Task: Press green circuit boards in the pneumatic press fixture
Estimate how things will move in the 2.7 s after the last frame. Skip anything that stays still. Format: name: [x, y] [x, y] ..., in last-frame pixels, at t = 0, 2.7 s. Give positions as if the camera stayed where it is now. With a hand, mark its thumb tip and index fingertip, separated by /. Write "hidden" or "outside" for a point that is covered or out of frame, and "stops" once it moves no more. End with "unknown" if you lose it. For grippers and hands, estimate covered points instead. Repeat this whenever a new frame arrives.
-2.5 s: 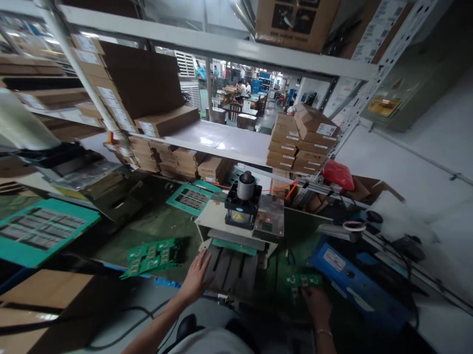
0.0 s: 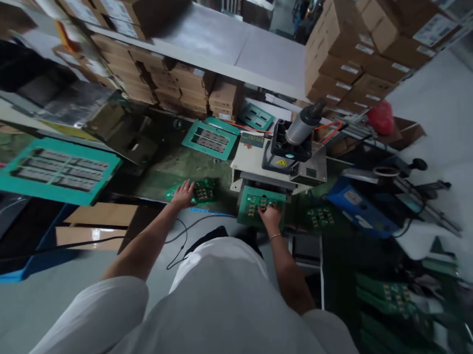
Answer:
right hand: [260, 207]/[266, 209] [319, 214]/[318, 217]

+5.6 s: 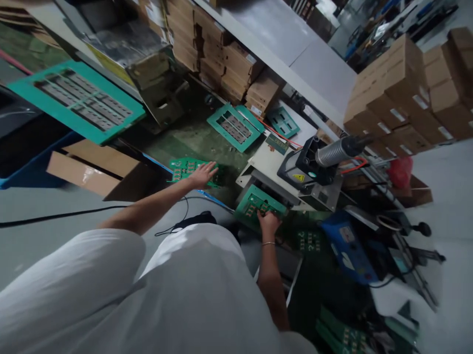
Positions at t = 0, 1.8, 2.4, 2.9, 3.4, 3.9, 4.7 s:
green circuit board: [263, 209] [267, 199] hidden hidden hidden [257, 207] [203, 170]
green circuit board: hidden hidden hidden [310, 234] [311, 236] [305, 237] [274, 220]
left hand: [222, 186]/[222, 173] [186, 168]/[178, 164] unknown

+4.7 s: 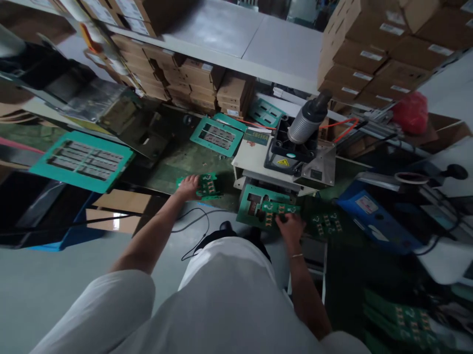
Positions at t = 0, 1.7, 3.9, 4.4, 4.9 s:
green circuit board: [281, 212] [263, 206] hidden [261, 209] [258, 204]
left hand: [199, 195]/[200, 177] [246, 211]/[239, 192] [255, 198]/[258, 191] [262, 216]/[266, 202] [246, 212]/[256, 194]
right hand: [279, 216]/[283, 218] [296, 190]/[297, 189] unknown

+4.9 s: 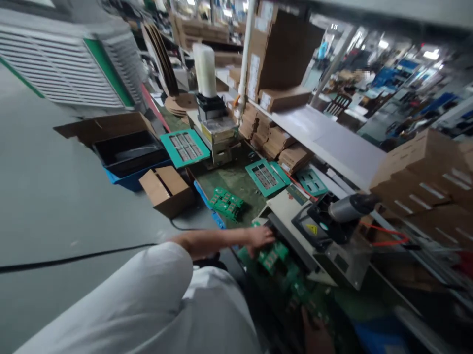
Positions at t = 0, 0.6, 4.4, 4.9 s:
green circuit board: [268, 253] [227, 202] [224, 197] [224, 197]
green circuit board: hidden [324, 328] hidden [343, 347]
left hand: [253, 251]/[272, 241] [230, 210]/[237, 199] [208, 251]/[217, 239] [258, 256]/[264, 246]

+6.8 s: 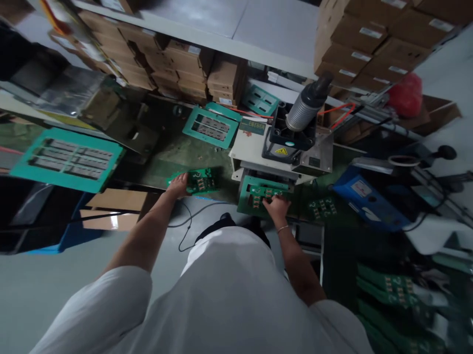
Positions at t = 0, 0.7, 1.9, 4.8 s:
green circuit board: [268, 198] [265, 195] [259, 193] [261, 196]
left hand: [193, 190]/[190, 174] [250, 205]/[255, 187] [248, 197]/[233, 180] [260, 207]/[266, 188]
right hand: [266, 199]/[272, 201] [272, 207]/[280, 191] [300, 183]/[303, 181] unknown

